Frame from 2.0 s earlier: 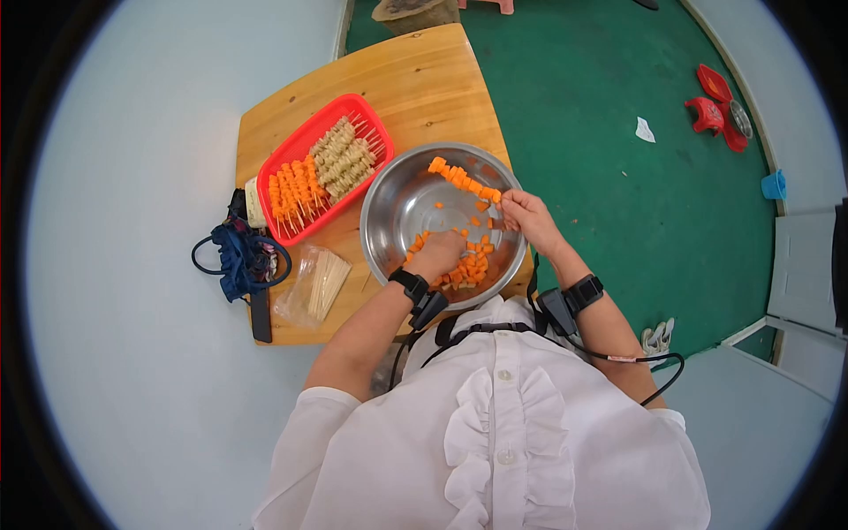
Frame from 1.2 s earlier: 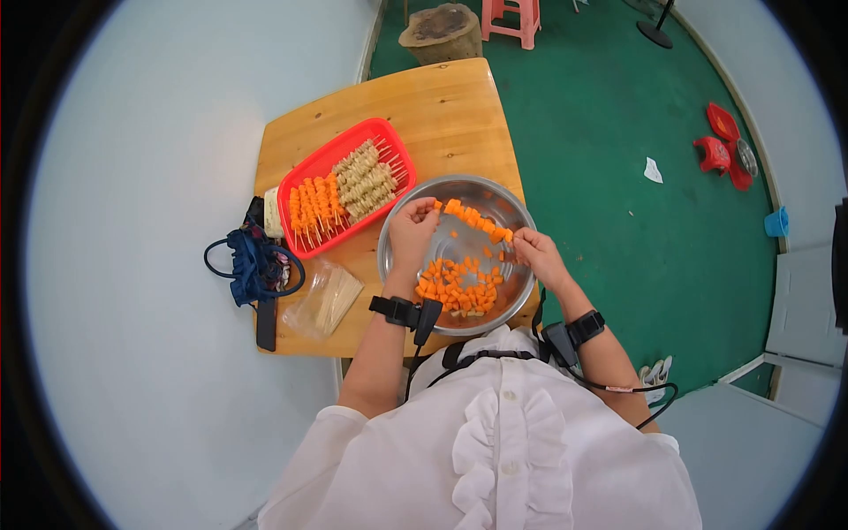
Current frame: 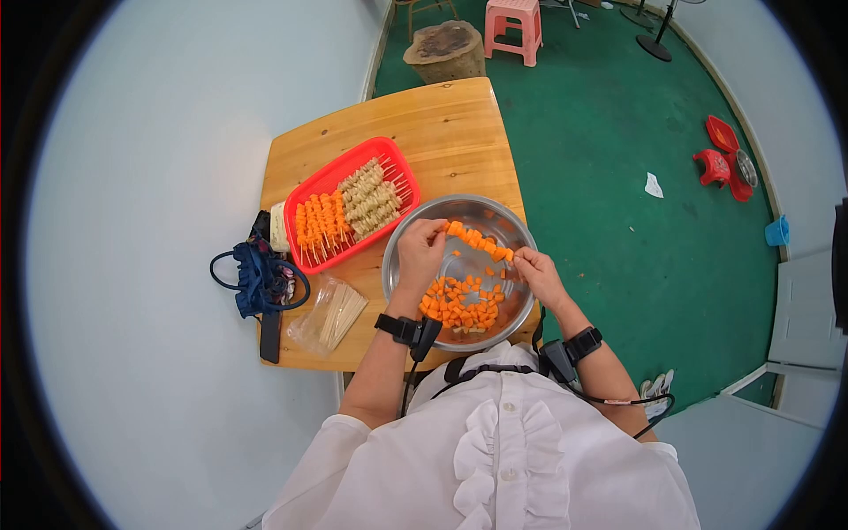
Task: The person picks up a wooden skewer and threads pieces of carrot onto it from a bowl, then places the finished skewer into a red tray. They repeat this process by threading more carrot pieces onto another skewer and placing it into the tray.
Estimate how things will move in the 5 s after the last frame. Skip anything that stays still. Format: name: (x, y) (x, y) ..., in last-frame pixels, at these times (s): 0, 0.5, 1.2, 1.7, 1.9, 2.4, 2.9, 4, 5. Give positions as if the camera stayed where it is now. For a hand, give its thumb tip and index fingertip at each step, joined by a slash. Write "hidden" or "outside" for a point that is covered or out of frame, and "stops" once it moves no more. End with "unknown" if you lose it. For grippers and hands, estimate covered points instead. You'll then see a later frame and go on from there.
wooden skewer full of carrot pieces: (480, 241) (483, 240) (482, 227) (387, 188) (319, 207) (304, 217) stops
left hand: (441, 232)/(444, 222) (446, 234)/(450, 222) (472, 246)/(476, 243) (391, 210)/(394, 210) (323, 222)/(320, 224) (309, 229)/(301, 225) (305, 225)/(292, 225) (446, 290)/(446, 280) (438, 281)/(440, 275)
right hand: (516, 260)/(514, 268) (517, 258)/(514, 267) (506, 258)/(501, 261) (499, 262)/(496, 256) (511, 259)/(509, 254) (510, 258)/(511, 256) (509, 261)/(510, 258) (507, 254)/(508, 253) (486, 290)/(493, 273)

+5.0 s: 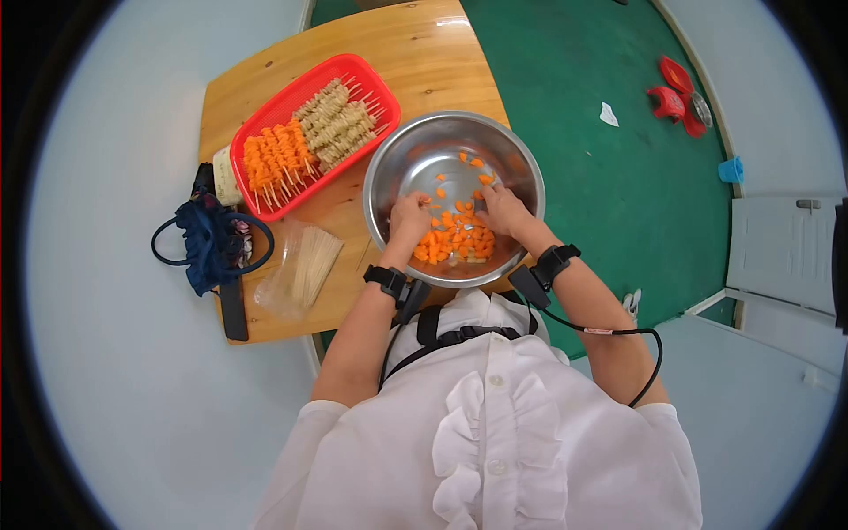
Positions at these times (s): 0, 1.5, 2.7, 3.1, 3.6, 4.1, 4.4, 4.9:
thin wooden skewer: hidden hidden (356, 259) (353, 249) (325, 232) (335, 234) (369, 218) (376, 220)
left hand: (425, 207)/(425, 200) (408, 200)/(410, 190) (265, 297)/(252, 298) (362, 259)/(357, 257) (333, 256)/(332, 246) (337, 256)/(342, 242) (355, 251)/(364, 239) (349, 245)/(352, 238)
right hand: (480, 212)/(485, 193) (417, 226)/(415, 214) (452, 198)/(453, 183) (455, 201)/(457, 194) (457, 206)/(459, 197) (422, 193)/(419, 181) (396, 192)/(390, 171) (414, 190)/(423, 187)

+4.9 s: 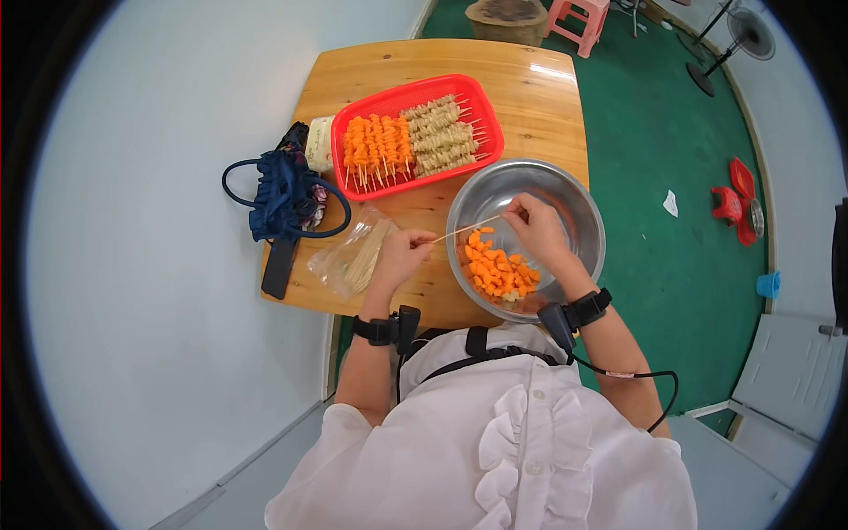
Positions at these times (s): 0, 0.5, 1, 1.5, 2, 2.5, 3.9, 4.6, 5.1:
thin wooden skewer: (468, 228) (493, 226) (555, 204) (549, 212) (549, 198) (555, 199) (583, 200) (584, 180) (580, 181)
orange carrot piece: hidden hidden hidden (490, 232) (503, 171) (512, 171) (558, 167) (580, 193) (579, 202)
left hand: (428, 244)/(432, 239) (462, 222)/(463, 224) (494, 229)/(495, 224) (485, 230)/(486, 225) (502, 177)/(499, 164) (511, 178)/(508, 166) (545, 171)/(552, 157) (570, 200)/(580, 185) (562, 202)/(573, 186)
right hand: (505, 215)/(513, 214) (522, 235)/(522, 231) (559, 230)/(552, 232) (554, 236)/(549, 240) (565, 223)/(556, 210) (567, 229)/(561, 214) (582, 226)/(568, 223) (579, 215)/(581, 208) (574, 216)/(577, 221)

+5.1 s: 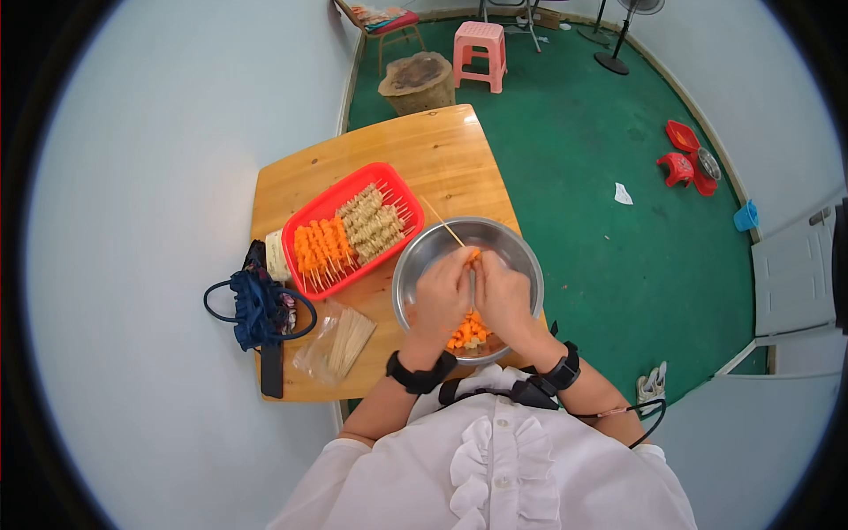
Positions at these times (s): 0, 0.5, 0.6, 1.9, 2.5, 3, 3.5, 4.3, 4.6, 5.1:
thin wooden skewer: (458, 241) (504, 246) (517, 244) (460, 264) (460, 266) (457, 263) (459, 253) (473, 239) (496, 252) (488, 262)
orange carrot piece: (473, 254) (507, 252) (518, 246) (483, 280) (484, 284) (479, 279) (478, 266) (489, 253) (513, 264) (506, 273)
orange carrot piece: hidden hidden hidden (416, 235) (419, 234) (417, 238) (440, 239) (484, 248) (509, 261) (502, 269)
left hand: (457, 261)/(461, 244) (424, 257)/(421, 245) (437, 285)/(439, 279) (418, 241)/(412, 229) (414, 242)/(414, 231) (417, 245)/(415, 234) (438, 249)/(435, 236) (426, 249)/(431, 233) (442, 301)/(447, 295) (452, 306)/(455, 303)
right hand: (474, 267)/(480, 270) (512, 258)/(506, 264) (521, 251)/(515, 256) (490, 285)/(496, 286) (492, 290)/(497, 291) (489, 289)/(494, 289) (486, 268)/(490, 278) (495, 257)/(494, 259) (522, 268)/(522, 274) (514, 275)/(516, 279)

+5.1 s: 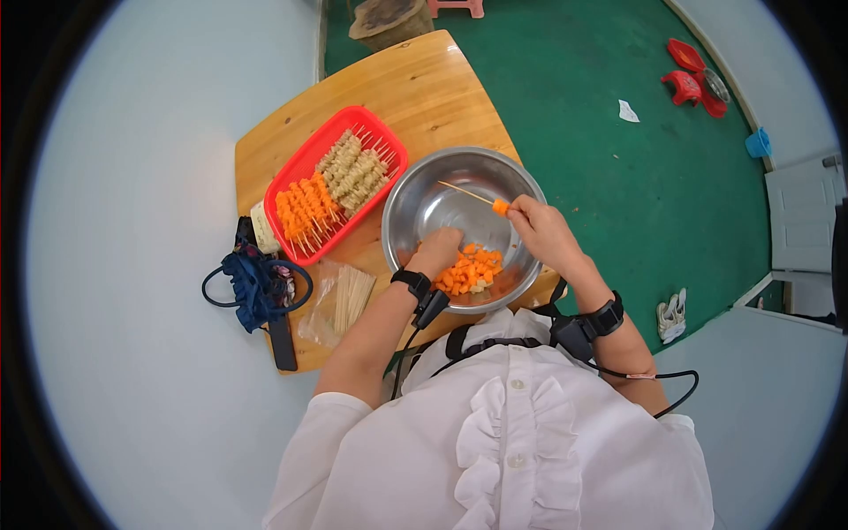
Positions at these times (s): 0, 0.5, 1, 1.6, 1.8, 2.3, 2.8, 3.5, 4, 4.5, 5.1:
thin wooden skewer: (481, 199) (465, 207) (463, 206) (463, 207) (461, 208) (453, 207) (455, 192) (505, 184) (493, 205) (463, 209) (464, 217)
orange carrot piece: (504, 209) (491, 220) (491, 218) (490, 219) (487, 221) (470, 219) (475, 208) (529, 198) hidden hidden hidden
orange carrot piece: (498, 205) (485, 216) (483, 215) (482, 217) (480, 219) (463, 214) (469, 203) (523, 194) hidden hidden hidden
orange carrot piece: hidden (416, 189) (419, 186) (417, 186) (416, 185) (437, 192) (462, 196) (518, 190) (501, 209) (475, 213) (475, 223)
left hand: (451, 248)/(455, 245) (419, 195)/(416, 185) (422, 194)/(417, 182) (418, 194)/(415, 183) (416, 192)/(413, 180) (434, 200)/(431, 187) (456, 210)/(458, 190) (456, 250)/(459, 243) (453, 222)/(449, 213) (412, 208)/(412, 197) (420, 207)/(418, 196)
right hand: (513, 211)/(516, 216) (503, 223)/(505, 225) (500, 222)/(505, 224) (500, 226)/(505, 225) (496, 227)/(503, 229) (476, 228)/(485, 228) (482, 215)/(490, 218) (536, 202)/(537, 208) (519, 221)/(519, 226) (498, 226)/(501, 227) (499, 236)/(502, 236)

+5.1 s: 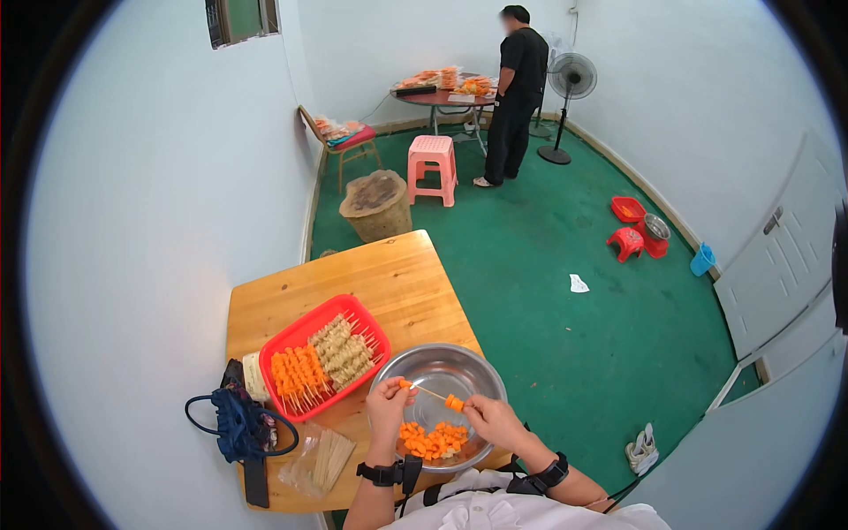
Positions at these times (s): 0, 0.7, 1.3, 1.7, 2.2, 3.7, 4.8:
orange carrot piece: (404, 384) (399, 385) (399, 383) (395, 380) (398, 382) (399, 381) (433, 400)
left hand: (406, 388)/(404, 380) (399, 389)/(397, 379) (397, 388)/(394, 377) (395, 386)/(392, 378) (398, 385)/(394, 377) (398, 386)/(394, 378) (388, 372)/(397, 373)
right hand: (467, 409)/(469, 409) (466, 411)/(468, 412) (464, 412)/(466, 411) (467, 411)/(467, 412) (465, 410)/(466, 412) (457, 414)/(462, 416) (451, 408)/(449, 414)

